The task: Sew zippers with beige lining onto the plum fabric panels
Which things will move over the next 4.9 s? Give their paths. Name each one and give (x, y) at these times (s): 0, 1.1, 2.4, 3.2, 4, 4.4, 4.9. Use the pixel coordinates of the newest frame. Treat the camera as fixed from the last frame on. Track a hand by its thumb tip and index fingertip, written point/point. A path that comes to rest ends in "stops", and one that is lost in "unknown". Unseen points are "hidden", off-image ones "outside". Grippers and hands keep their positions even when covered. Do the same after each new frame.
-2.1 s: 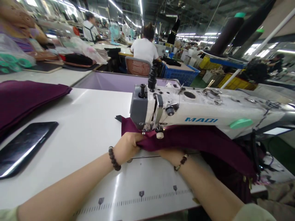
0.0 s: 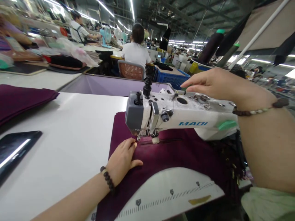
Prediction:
plum fabric panel with zipper and beige lining: (168, 149) (166, 145) (172, 147) (173, 147) (172, 147) (172, 146) (176, 144)
left hand: (142, 162)/(137, 145) (143, 161)/(138, 143) (142, 160)/(139, 142) (141, 160)/(139, 142) (142, 158)/(139, 138) (142, 156)/(138, 139) (141, 156)/(138, 138)
right hand: (187, 89)/(184, 85) (163, 162)/(154, 156) (146, 152)/(142, 140) (145, 152)/(142, 139) (144, 151)/(143, 139) (144, 150)/(143, 139) (147, 151)/(147, 140)

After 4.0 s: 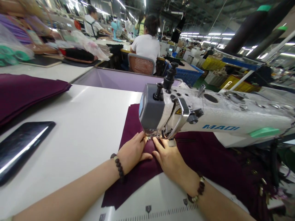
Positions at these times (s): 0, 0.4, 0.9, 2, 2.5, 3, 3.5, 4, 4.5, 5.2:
plum fabric panel with zipper and beige lining: (187, 150) (186, 149) (191, 147) (162, 188) (157, 186) (154, 181) (153, 187) (158, 192) (160, 204) (178, 217)
left hand: (151, 158)/(149, 137) (152, 156)/(148, 138) (151, 155)/(148, 137) (141, 140)/(145, 135) (148, 158)/(151, 149) (146, 157)/(151, 148) (142, 158)/(147, 154) (118, 198)/(135, 196) outside outside/(178, 217)
right hand: (155, 150)/(153, 138) (155, 149)/(153, 138) (157, 151)/(158, 139) (167, 167)/(156, 161) (160, 170)/(151, 155) (158, 170)/(150, 155) (159, 171)/(143, 161) (166, 172)/(152, 159) (166, 174)/(153, 163) outside/(168, 213)

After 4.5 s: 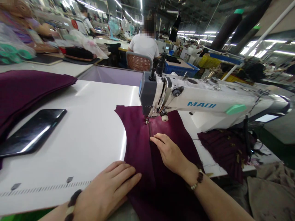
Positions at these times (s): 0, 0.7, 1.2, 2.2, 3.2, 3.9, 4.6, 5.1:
plum fabric panel with zipper and beige lining: (156, 163) (167, 162) (166, 151) (157, 160) (153, 161) (154, 162) (153, 162) (151, 155)
left hand: (129, 184)/(143, 176) (162, 155)/(166, 155) (150, 188)/(153, 188) (166, 204)/(174, 195) (109, 164)/(106, 175) (130, 209)/(148, 161) (145, 192)/(148, 156) (144, 164)/(146, 142)
right hand: (161, 145)/(150, 139) (172, 188)/(161, 167) (185, 179)/(174, 173) (163, 187)/(155, 181) outside/(146, 189) (158, 199)/(152, 196) (157, 154)/(153, 140) (157, 154)/(150, 141)

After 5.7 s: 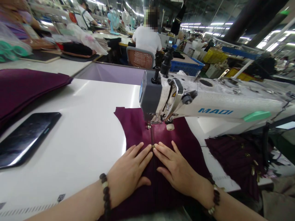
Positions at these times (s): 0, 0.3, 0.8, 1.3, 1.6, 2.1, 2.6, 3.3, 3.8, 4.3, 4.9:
plum fabric panel with zipper and beige lining: (154, 167) (154, 165) (154, 165) (154, 160) (154, 156) (153, 152) (153, 156) (153, 153) (153, 146) (154, 144) (154, 137)
left hand: (149, 184)/(153, 154) (150, 186)/(152, 154) (148, 182)/(151, 152) (149, 170)/(152, 145) (150, 162)/(152, 138) (149, 153)/(151, 133) (150, 164)/(150, 142) (150, 177)/(152, 151) (149, 162)/(151, 141) (150, 170)/(154, 148) (149, 158)/(152, 140)
right hand: (161, 166)/(153, 150) (161, 166)/(153, 151) (161, 163)/(153, 148) (159, 154)/(152, 140) (156, 148)/(151, 134) (153, 139)/(151, 128) (157, 150)/(154, 134) (158, 151)/(152, 137) (156, 140)/(152, 127) (157, 148)/(153, 134) (157, 137)/(153, 127)

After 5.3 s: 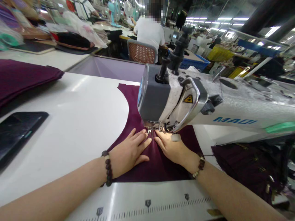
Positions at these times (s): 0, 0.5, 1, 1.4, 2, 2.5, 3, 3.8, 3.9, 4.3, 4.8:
plum fabric panel with zipper and beige lining: (153, 138) (153, 136) (154, 135) (153, 135) (154, 134) (161, 157) (162, 161) (162, 165) stops
left hand: (150, 157)/(152, 141) (150, 152)/(152, 136) (149, 149)/(152, 136) (150, 150)/(153, 136) (148, 153)/(151, 136) (142, 134)/(142, 129) (152, 159)/(148, 136) (151, 160)/(151, 137) (151, 160)/(151, 137) (150, 159)/(152, 138) (150, 160)/(152, 140)
right hand: (156, 138)/(152, 133) (157, 134)/(153, 135) (157, 132)/(154, 134) (157, 132)/(154, 134) (158, 132)/(155, 134) (159, 172)/(157, 155) (156, 147)/(151, 134) stops

